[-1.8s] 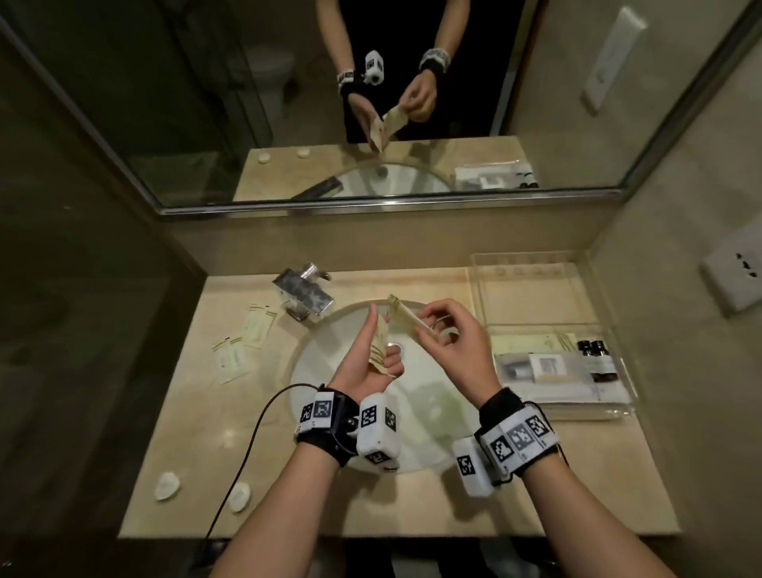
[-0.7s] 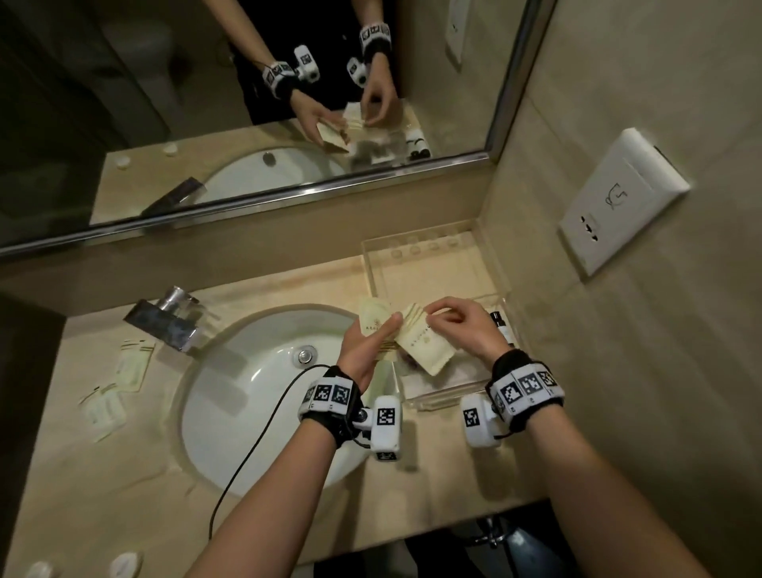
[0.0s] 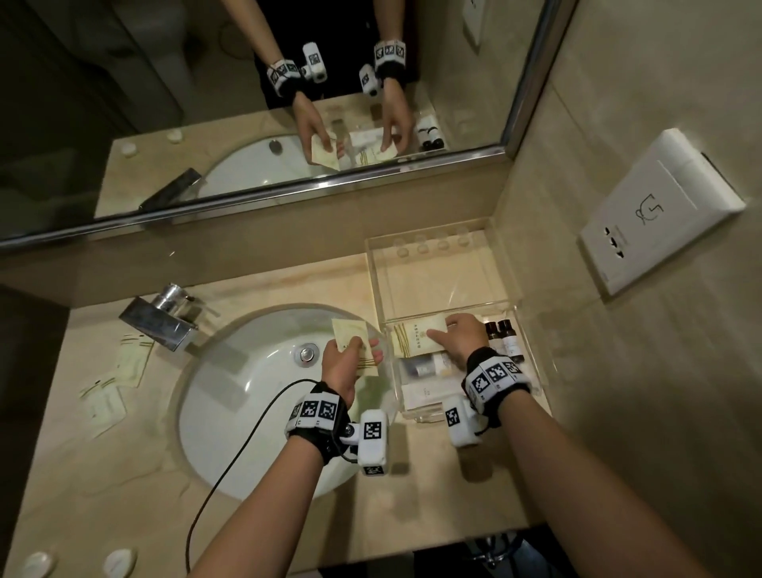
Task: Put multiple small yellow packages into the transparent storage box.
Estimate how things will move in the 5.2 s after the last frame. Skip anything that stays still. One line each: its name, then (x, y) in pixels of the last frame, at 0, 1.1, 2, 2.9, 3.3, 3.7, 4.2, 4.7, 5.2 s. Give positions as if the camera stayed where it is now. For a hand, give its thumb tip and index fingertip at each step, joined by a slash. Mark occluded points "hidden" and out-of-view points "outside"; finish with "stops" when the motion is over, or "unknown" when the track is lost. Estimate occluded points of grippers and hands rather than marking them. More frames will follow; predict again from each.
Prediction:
small yellow packet: (354, 342) (427, 340) (421, 336) stops
small yellow packet: (131, 360) (131, 360) (131, 360) (120, 354) (122, 385) (135, 370) (287, 371) (437, 368) (425, 389)
small yellow packet: (104, 405) (104, 405) (104, 405) (103, 402) (103, 410) (94, 413) (226, 409) (355, 374) (365, 372)
left hand: (360, 344)/(365, 338) (391, 340)/(394, 334) (241, 377)/(252, 379) (95, 430)/(80, 392) (86, 425)/(84, 402) (80, 423)/(74, 413) (226, 426)/(212, 403) (355, 390)/(347, 372) (359, 374)/(353, 371)
right hand: (430, 332)/(445, 326) (441, 337)/(450, 334) (275, 358)/(286, 357) (125, 394)/(111, 355) (132, 392)/(122, 376) (134, 376)/(143, 359) (307, 375)/(302, 358) (455, 362)/(467, 352) (445, 383)/(462, 375)

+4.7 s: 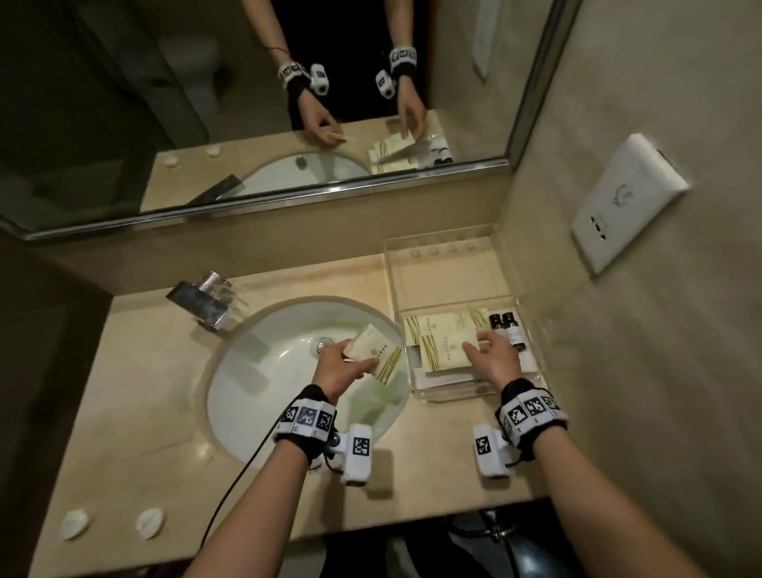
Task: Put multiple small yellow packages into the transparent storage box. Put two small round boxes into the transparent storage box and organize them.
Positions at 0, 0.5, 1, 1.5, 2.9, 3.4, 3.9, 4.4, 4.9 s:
small yellow packet: (449, 348) (438, 366) (449, 373) hidden hidden hidden hidden hidden hidden
small yellow packet: (375, 352) (383, 351) (437, 346) (440, 367) (447, 367) stops
small round white box: (74, 523) (74, 523) (74, 523) (74, 523) (74, 523) (73, 521) (128, 478) (127, 486) (168, 452)
small round white box: (150, 522) (150, 522) (150, 522) (150, 522) (150, 522) (148, 519) (171, 505) (183, 503) (211, 447)
left hand: (376, 362)/(369, 349) (379, 350)/(373, 349) (426, 343)/(418, 331) (420, 371)/(431, 363) (89, 544)/(63, 539) (85, 532)/(66, 514) (141, 487)/(124, 471) (142, 495)/(126, 478) (177, 469)/(167, 444)
right hand: (465, 343)/(475, 337) (455, 364)/(470, 357) (454, 338)/(461, 329) (456, 367)/(470, 362) (150, 512)/(142, 499) (142, 543)/(130, 517) (164, 511)/(162, 490) (182, 524)/(176, 493) (206, 469)/(206, 440)

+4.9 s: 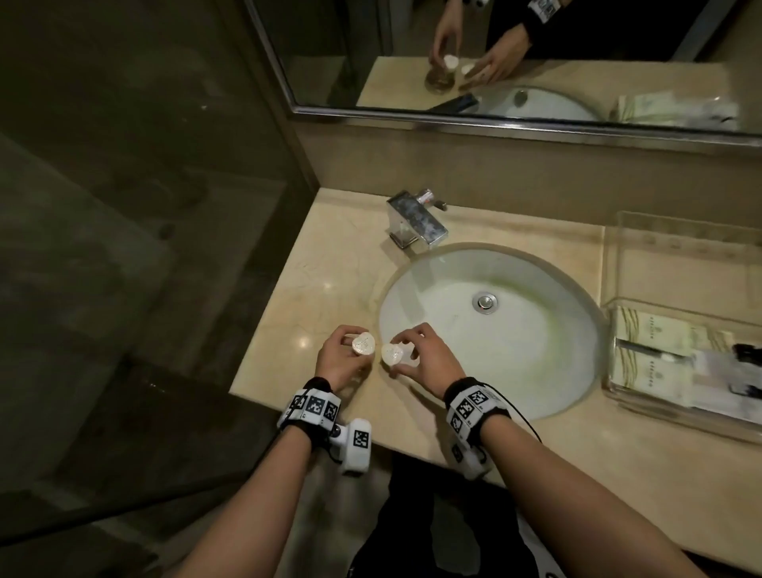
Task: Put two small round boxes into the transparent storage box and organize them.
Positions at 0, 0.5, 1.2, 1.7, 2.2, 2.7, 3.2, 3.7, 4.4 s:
small round white box: (363, 343) (530, 322) (718, 342) (723, 334) stops
small round white box: (393, 354) (575, 326) (757, 358) (732, 346) (726, 342) (736, 341) (703, 338) (702, 339) (741, 341)
left hand: (371, 361)/(365, 336) (535, 342)/(532, 316) (721, 366)/(720, 333) (716, 348)/(726, 328) (706, 347)/(710, 323) (681, 333)/(686, 321) (670, 346)/(674, 325) stops
right hand: (391, 372)/(393, 347) (570, 342)/(586, 322) (748, 367)/outside (727, 360)/(742, 341) (725, 355)/(742, 336) (734, 352)/(750, 336) (702, 349)/(707, 329) (701, 348)/(711, 328) outside

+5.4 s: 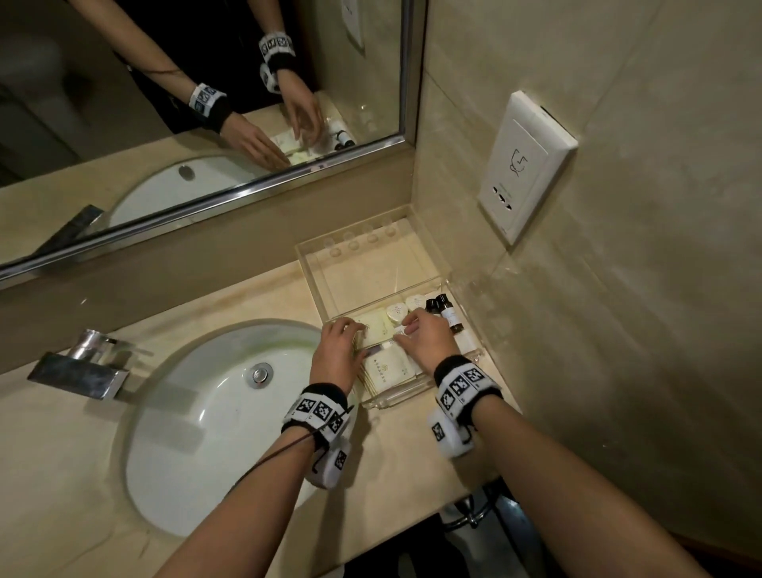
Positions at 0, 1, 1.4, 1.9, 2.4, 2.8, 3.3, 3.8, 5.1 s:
left hand: (367, 350)/(362, 330) (373, 347)/(366, 334) (381, 345)/(371, 332) (394, 374)/(386, 351) (402, 329)/(399, 302) (405, 349)/(402, 327) (406, 379)/(403, 345) (402, 380)/(398, 347) (426, 355)/(421, 331)
right hand: (394, 336)/(404, 324) (402, 324)/(408, 327) (436, 319)/(444, 312) (434, 315)/(442, 307) (415, 313)/(417, 295) (428, 321)/(427, 310) (435, 362)/(432, 350) (421, 331)/(432, 323) (457, 329)/(456, 313)

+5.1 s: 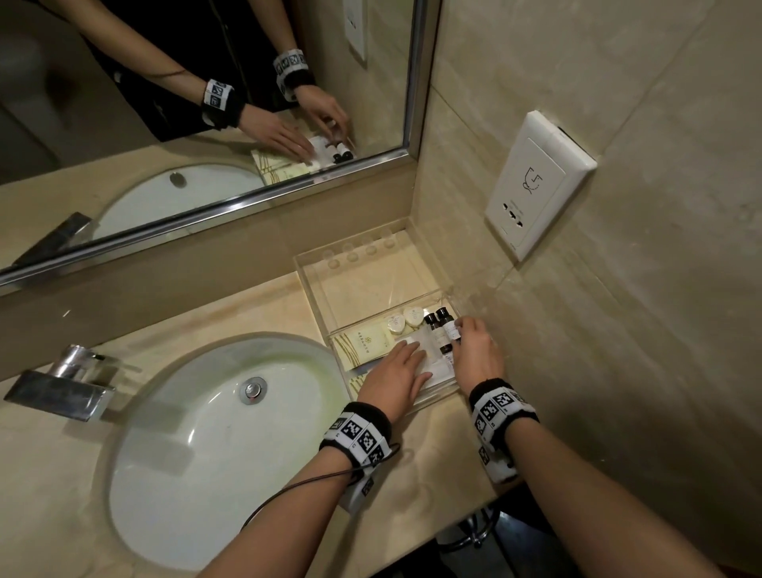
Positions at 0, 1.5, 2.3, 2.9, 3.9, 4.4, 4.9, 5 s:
transparent storage box drawer: (405, 354) (405, 354) (405, 354) (405, 354) (405, 354) (406, 348) (391, 317) (388, 311)
left hand: (431, 371)/(424, 346) (384, 378)/(379, 354) (371, 416)/(356, 416) (371, 412)/(345, 403) (355, 412)/(350, 392) (352, 406)/(344, 383) (338, 370)/(336, 354) (339, 362)/(337, 351)
right hand: (459, 344)/(459, 327) (437, 359)/(434, 339) (459, 380)/(461, 391) (457, 379)/(468, 373) (459, 378)/(466, 368) (455, 367)/(466, 358) (436, 332)/(446, 331) (432, 325)/(441, 328)

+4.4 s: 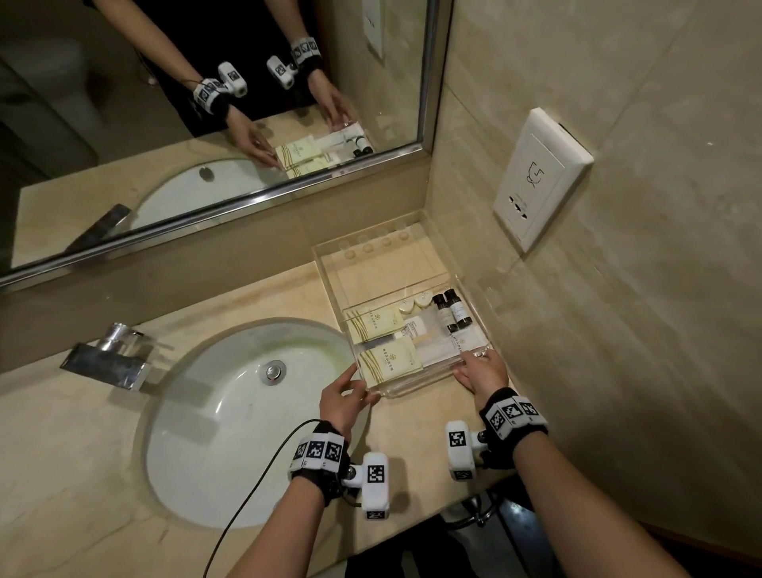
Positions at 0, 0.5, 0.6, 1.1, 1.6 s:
transparent storage box drawer: (417, 336) (403, 306) (400, 300) (396, 290) (384, 268)
left hand: (363, 387)/(357, 366) (351, 354)/(349, 339) (352, 347)/(351, 336) (350, 348)/(356, 352) (354, 333)/(358, 324)
right hand: (463, 355)/(474, 346) (446, 321)/(456, 321) (442, 314)/(451, 318) (435, 315)/(443, 320) (428, 297)/(431, 295)

